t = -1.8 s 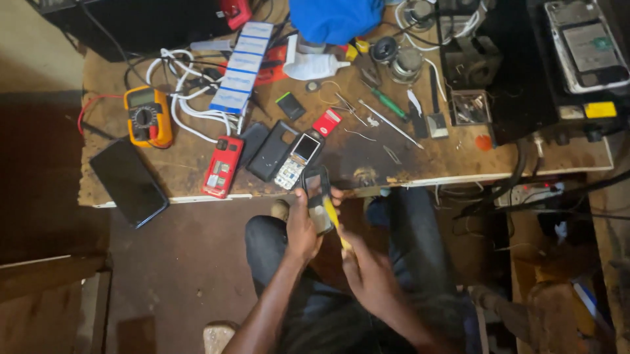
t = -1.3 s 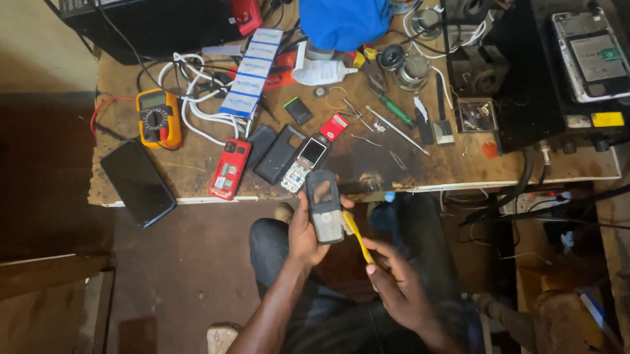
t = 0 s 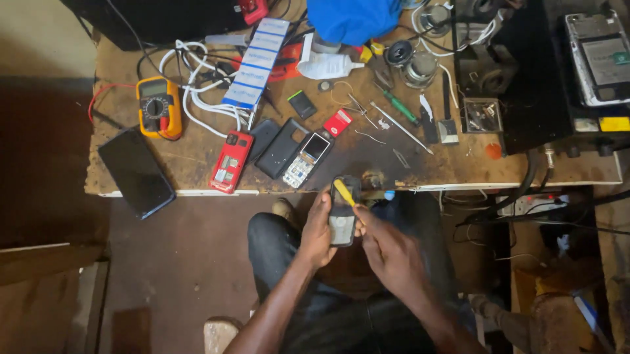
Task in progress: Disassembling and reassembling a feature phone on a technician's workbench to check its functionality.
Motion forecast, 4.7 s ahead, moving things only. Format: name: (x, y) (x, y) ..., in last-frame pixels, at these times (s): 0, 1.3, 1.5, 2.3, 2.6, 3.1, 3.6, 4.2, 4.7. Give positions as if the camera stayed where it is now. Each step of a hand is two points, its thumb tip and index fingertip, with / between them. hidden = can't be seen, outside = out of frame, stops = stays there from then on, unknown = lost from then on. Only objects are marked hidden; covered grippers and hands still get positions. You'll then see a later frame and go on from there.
yellow cleaning brush: (351, 202) (387, 103) (394, 133) stops
feature phone front housing with keypad: (343, 211) (328, 203) (327, 212) (360, 226) (363, 225) (365, 231) (349, 239) (344, 235) (337, 234)
left hand: (327, 195)/(346, 186) (318, 190)/(333, 183) (314, 190)/(340, 179) (311, 218)/(358, 183) (335, 209)/(351, 201) (354, 212)/(364, 206) (306, 204)/(358, 198) (296, 205)/(364, 193) (284, 201)/(353, 185)
right hand: (370, 236)/(358, 210) (385, 148)/(394, 116) (339, 221)/(337, 210) (371, 247)/(366, 227) (354, 251)/(346, 247) (351, 252)/(345, 248) (363, 242)/(362, 223) (363, 251)/(374, 218) (353, 260)/(367, 229)

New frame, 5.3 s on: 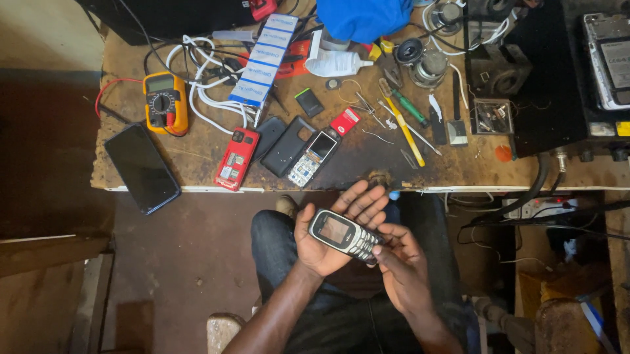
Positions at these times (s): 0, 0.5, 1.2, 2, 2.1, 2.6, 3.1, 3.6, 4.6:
feature phone front housing with keypad: (346, 236) (363, 232) (382, 225) (378, 219) (377, 218) (378, 221) (377, 221) (376, 221) (382, 215)
left hand: (310, 205)/(366, 184) (314, 198)/(370, 187) (376, 230)/(382, 216) (355, 212)/(380, 208) (353, 208)/(381, 206) (356, 213)/(383, 212) (358, 214)/(387, 211) (359, 214)/(387, 208) (378, 223)/(384, 210)
right hand: (377, 249)/(382, 229) (385, 243)/(381, 231) (393, 239)/(369, 235) (387, 235)/(385, 227) (387, 236)/(386, 230) (381, 239)/(383, 234) (379, 237)/(379, 231) (378, 239)/(381, 234) (391, 232)/(390, 231)

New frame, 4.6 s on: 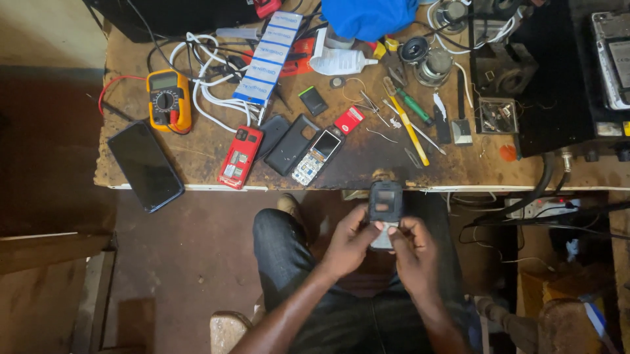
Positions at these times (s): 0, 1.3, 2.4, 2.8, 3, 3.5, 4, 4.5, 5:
feature phone front housing with keypad: (385, 214) (397, 228) (387, 229) (383, 233) (383, 234) (385, 223) (388, 219) (391, 220) (398, 220)
left hand: (381, 222)/(386, 209) (386, 233)/(389, 234) (388, 237)/(389, 232) (385, 239)/(382, 238) (388, 240)/(383, 239) (384, 237)/(387, 224) (382, 230)/(385, 226) (387, 234)/(389, 221) (324, 188)/(291, 169)
right hand: (393, 231)/(392, 230) (400, 238)/(397, 230) (398, 234)/(394, 227) (398, 237)/(389, 229) (397, 235)/(391, 232) (402, 232)/(395, 221) (415, 231)/(402, 218) (397, 234)/(392, 217) (407, 238)/(394, 214)

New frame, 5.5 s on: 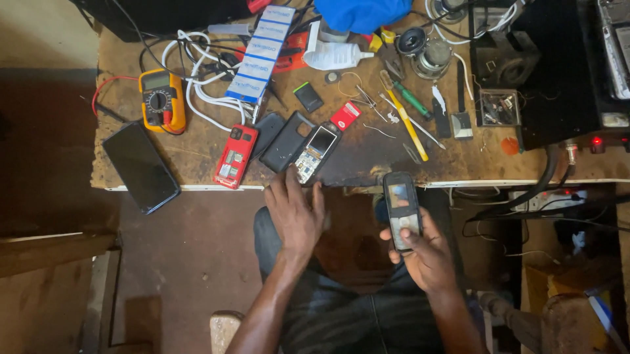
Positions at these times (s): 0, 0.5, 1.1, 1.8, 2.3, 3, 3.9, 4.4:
feature phone front housing with keypad: (403, 211) (401, 209) (387, 167) (375, 191) (382, 196) (342, 199) (347, 205) (347, 210)
feature phone body with screen and circuit board: (315, 153) (317, 156) (350, 175) (344, 210) (344, 209) (339, 203) (347, 206) (347, 210)
left hand: (315, 182)/(294, 166) (321, 183)/(297, 170) (354, 204)/(330, 193) (306, 188)/(346, 174) (321, 193)/(352, 178) (325, 203)/(346, 183) (352, 209)/(345, 176) (351, 215)/(356, 179)
right hand: (404, 231)/(401, 205) (392, 235)/(398, 209) (366, 187)/(386, 168) (351, 218)/(370, 190) (386, 214)/(390, 189) (345, 227)/(352, 189) (353, 235)/(351, 200) (374, 229)/(377, 210)

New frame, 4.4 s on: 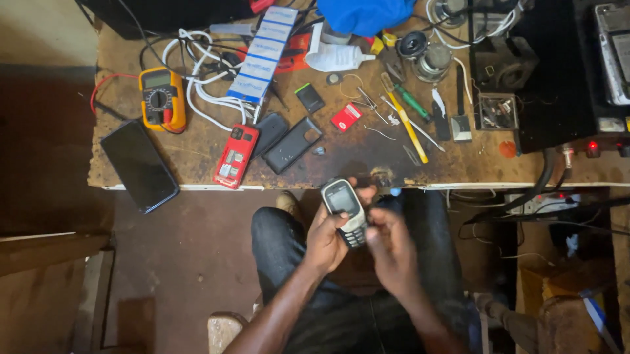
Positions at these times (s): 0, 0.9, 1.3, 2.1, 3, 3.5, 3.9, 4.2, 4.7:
feature phone front housing with keypad: (345, 212) (343, 227) (352, 228) (345, 216) (317, 197) hidden hidden hidden hidden
feature phone body with screen and circuit board: (345, 212) (345, 226) (352, 228) (347, 214) (318, 196) (323, 193) (330, 195) (334, 197) (340, 200)
red phone battery: (345, 118) (345, 118) (345, 118) (345, 118) (345, 118) (338, 148) (333, 213) (333, 214) (339, 216)
left hand: (349, 217)/(354, 182) (339, 207)/(350, 209) (316, 203)/(358, 186) (315, 193)/(323, 189) (288, 187)/(331, 172) (300, 180)/(341, 174) (311, 176)/(342, 180) (316, 178)/(342, 192) (324, 185)/(351, 188)
right hand: (372, 232)/(375, 213) (364, 237)/(362, 230) (369, 225)/(357, 220) (358, 242)/(359, 213) (346, 143)/(355, 127) (351, 149)/(355, 148) (342, 209)/(334, 197) (340, 214)/(335, 195) (343, 220)/(342, 209)

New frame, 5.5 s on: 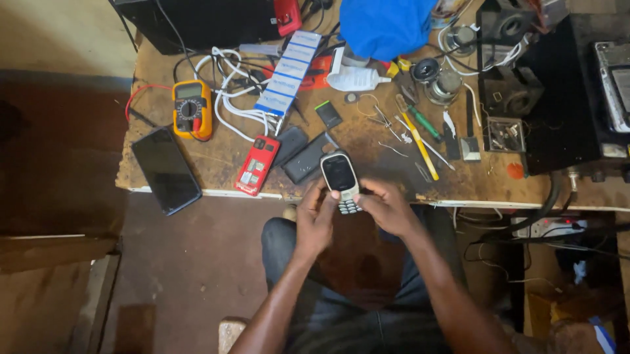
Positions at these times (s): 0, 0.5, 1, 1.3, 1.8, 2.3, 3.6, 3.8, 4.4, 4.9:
feature phone front housing with keypad: (342, 182) (351, 161) (353, 158) (353, 158) (350, 157) (350, 157) (348, 176) stops
feature phone body with screen and circuit board: (342, 182) (351, 161) (353, 158) (353, 158) (350, 157) (350, 157) (348, 176) stops
right hand: (354, 195)/(351, 196) (353, 173)/(353, 177) (357, 168)/(357, 174) (358, 169)/(355, 168) (356, 168)/(351, 167) (358, 167)/(356, 161) (347, 185)/(346, 181) stops

